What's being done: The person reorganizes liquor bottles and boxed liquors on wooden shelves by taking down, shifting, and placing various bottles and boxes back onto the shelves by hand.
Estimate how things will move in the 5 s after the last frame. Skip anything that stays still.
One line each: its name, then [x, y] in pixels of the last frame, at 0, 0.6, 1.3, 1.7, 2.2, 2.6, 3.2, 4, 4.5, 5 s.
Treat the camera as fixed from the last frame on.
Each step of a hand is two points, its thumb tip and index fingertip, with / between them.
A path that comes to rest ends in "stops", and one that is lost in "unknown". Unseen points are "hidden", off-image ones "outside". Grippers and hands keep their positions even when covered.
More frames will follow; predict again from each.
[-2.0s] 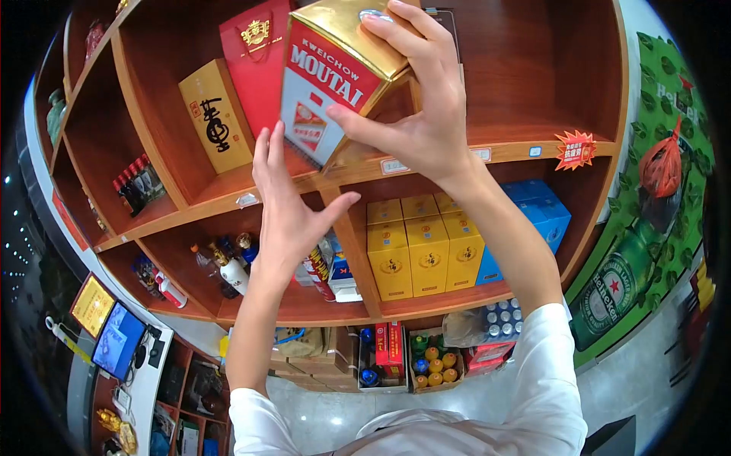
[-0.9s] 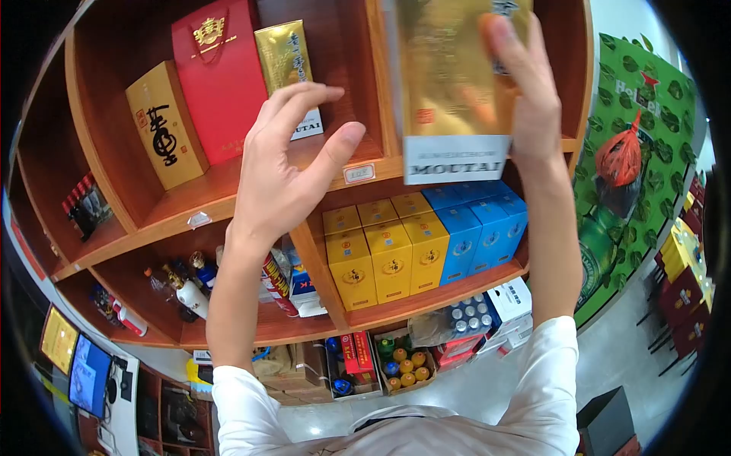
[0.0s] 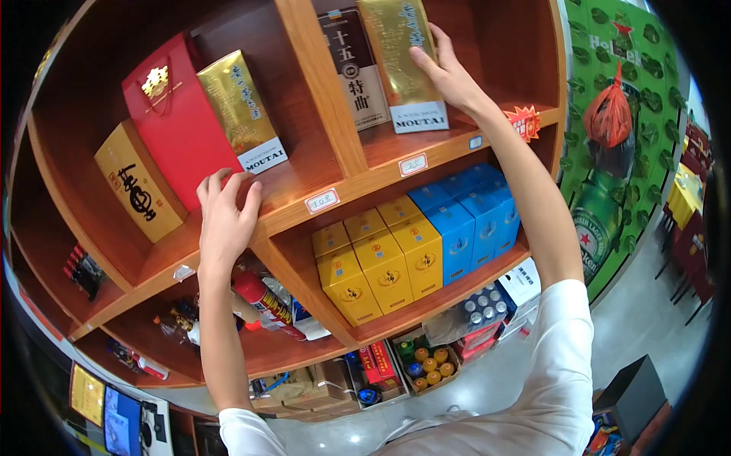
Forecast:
gold Moutai box: [404, 63] [394, 60] [392, 52] stops
gold Moutai box: [242, 112] [242, 112] [242, 112] [242, 119] [206, 141] [171, 103] [490, 45] [442, 51] [427, 48] [213, 264]
left hand: [255, 188]/[247, 177] [256, 185]/[250, 176] [259, 190]/[249, 180] [260, 194]/[238, 169] [249, 187]/[196, 151] [233, 178]/[120, 122] [494, 53]/[462, 5] [318, 417]/[318, 415] outside outside
right hand: [411, 49]/[428, 24] [399, 59]/[404, 60] [406, 8]/outside [218, 95]/[210, 62] [217, 155]/[183, 99] [160, 176]/outside [494, 28]/[478, 29] [445, 56]/[437, 52] [432, 66]/[426, 69] [262, 338]/[208, 296]

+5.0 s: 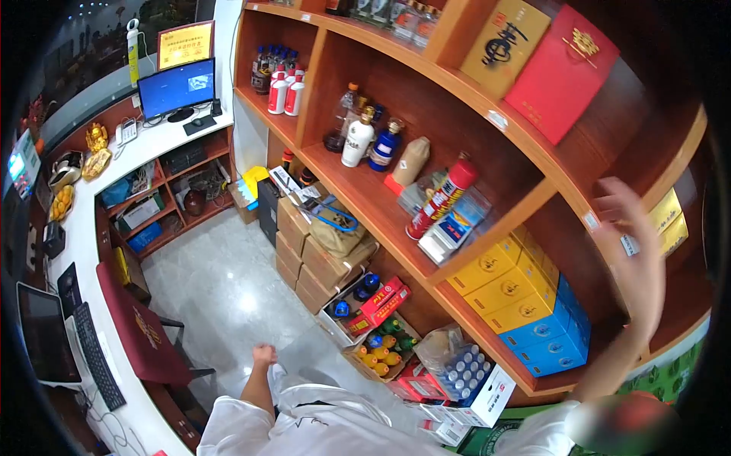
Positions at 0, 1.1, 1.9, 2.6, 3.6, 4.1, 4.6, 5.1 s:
red liquor box with green label: hidden [321, 88] [321, 88] [321, 88] [321, 88] [330, 97] [317, 95] [279, 113]
left hand: [269, 348]/[272, 347] [207, 298]/[211, 301] [166, 198]/[167, 199] [192, 176]/[195, 179] [215, 157]/[214, 157] [225, 143]/[226, 145] [262, 112]/[272, 122] [267, 84]/[284, 96]
right hand: [599, 238]/[606, 194] [305, 252]/[301, 255] [201, 233]/[206, 244] [192, 204]/[191, 216] [289, 67]/[302, 66] [314, 58]/[336, 60] [291, 83]/[309, 55] [250, 86]/[268, 53]

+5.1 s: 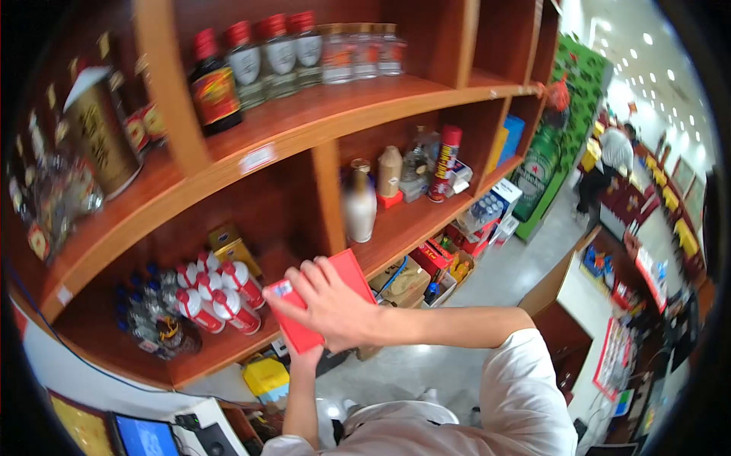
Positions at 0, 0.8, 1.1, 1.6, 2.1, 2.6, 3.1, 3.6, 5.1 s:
red liquor box with green label: [322, 302] [557, 168] [561, 91] [526, 65] [517, 54] [496, 48] [483, 48] stops
left hand: [272, 315]/[293, 291] [526, 150]/[522, 144] [539, 64]/[531, 65] [513, 57]/[495, 62] [506, 46]/[493, 53] [501, 68]/[484, 59] [479, 71]/[472, 69] [482, 68]/[465, 60] [483, 335]/[484, 338]
right hand: [326, 334]/[269, 287] [603, 213]/[619, 207] [587, 123]/[610, 100] [554, 86]/[560, 57] [539, 53]/[533, 23] [505, 42]/[512, 16] [491, 55]/[493, 35] [486, 62]/[488, 35] [511, 81]/[510, 88]

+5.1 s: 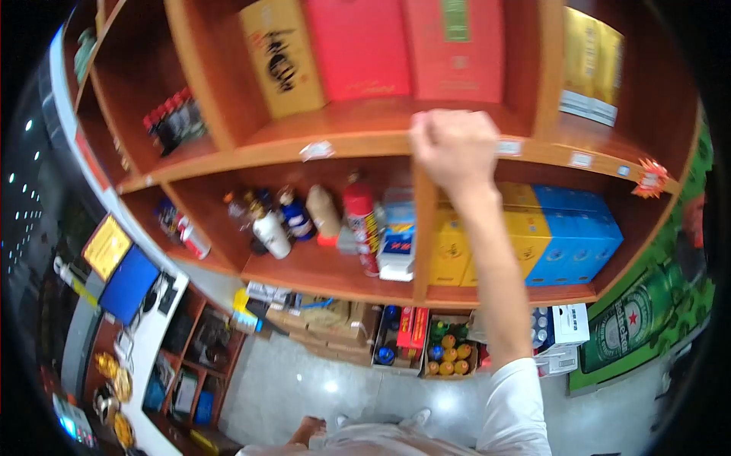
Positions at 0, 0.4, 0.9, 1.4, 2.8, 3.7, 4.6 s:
left hand: [323, 416]/[325, 420] [298, 451]/[298, 452] [271, 416]/[272, 417] [301, 414]/[305, 415] [272, 438]/[280, 440] [235, 394]/[243, 398] [214, 336]/[215, 338]
right hand: [419, 118]/[435, 135] [424, 112]/[432, 111] [419, 117]/[428, 121] [416, 118]/[423, 128] [420, 119]/[429, 115] [477, 121]/[479, 110] [159, 235]/[158, 229]

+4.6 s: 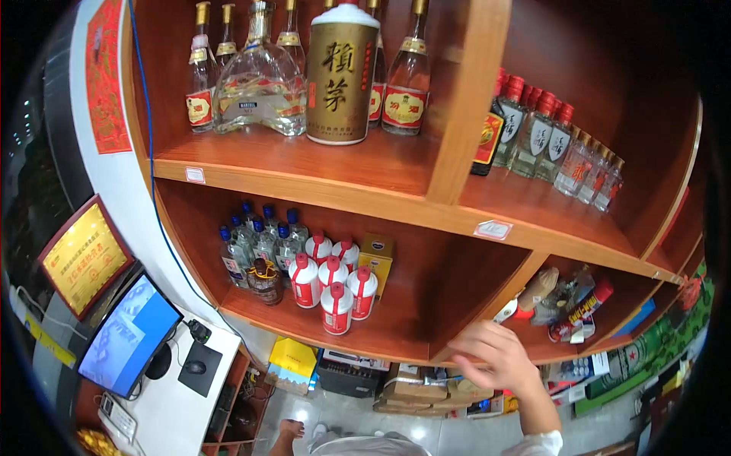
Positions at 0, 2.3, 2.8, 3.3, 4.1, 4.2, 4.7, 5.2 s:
small iridescent gold liquor box: [376, 262] [376, 262] [376, 262] [376, 262] [386, 275] [390, 274] [402, 287] [417, 371]
left hand: [303, 424]/[304, 426] [247, 426]/[249, 427] [248, 400]/[247, 400] [293, 377]/[295, 375] [332, 333]/[315, 307] [329, 333]/[313, 309] [342, 358]/[340, 358] [396, 397]/[388, 357]
right hand: [465, 350]/[463, 339] [227, 43]/[267, 33] [306, 345]/[311, 328] [337, 324]/[359, 302] [391, 282]/[401, 245] [392, 281]/[407, 245] [401, 303]/[429, 272] [431, 389]/[457, 365]

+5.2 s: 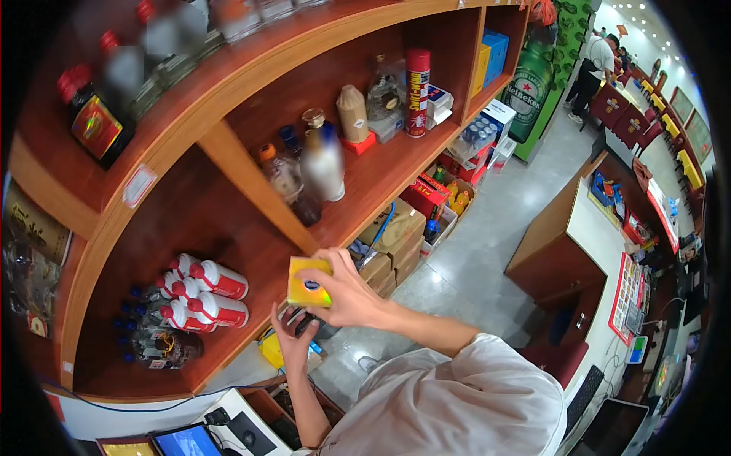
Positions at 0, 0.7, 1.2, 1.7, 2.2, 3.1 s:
small iridescent gold liquor box: [308, 291] [488, 244] [513, 161] [524, 146] [544, 63] outside
left hand: [319, 325]/[281, 303] [488, 278]/[470, 249] [515, 192]/[502, 175] [526, 162]/[513, 154] [559, 74]/[544, 67] outside
right hand: [314, 306]/[301, 273] [505, 243]/[501, 212] [522, 154]/[525, 129] [530, 129]/[529, 123] [559, 77]/[549, 63] outside

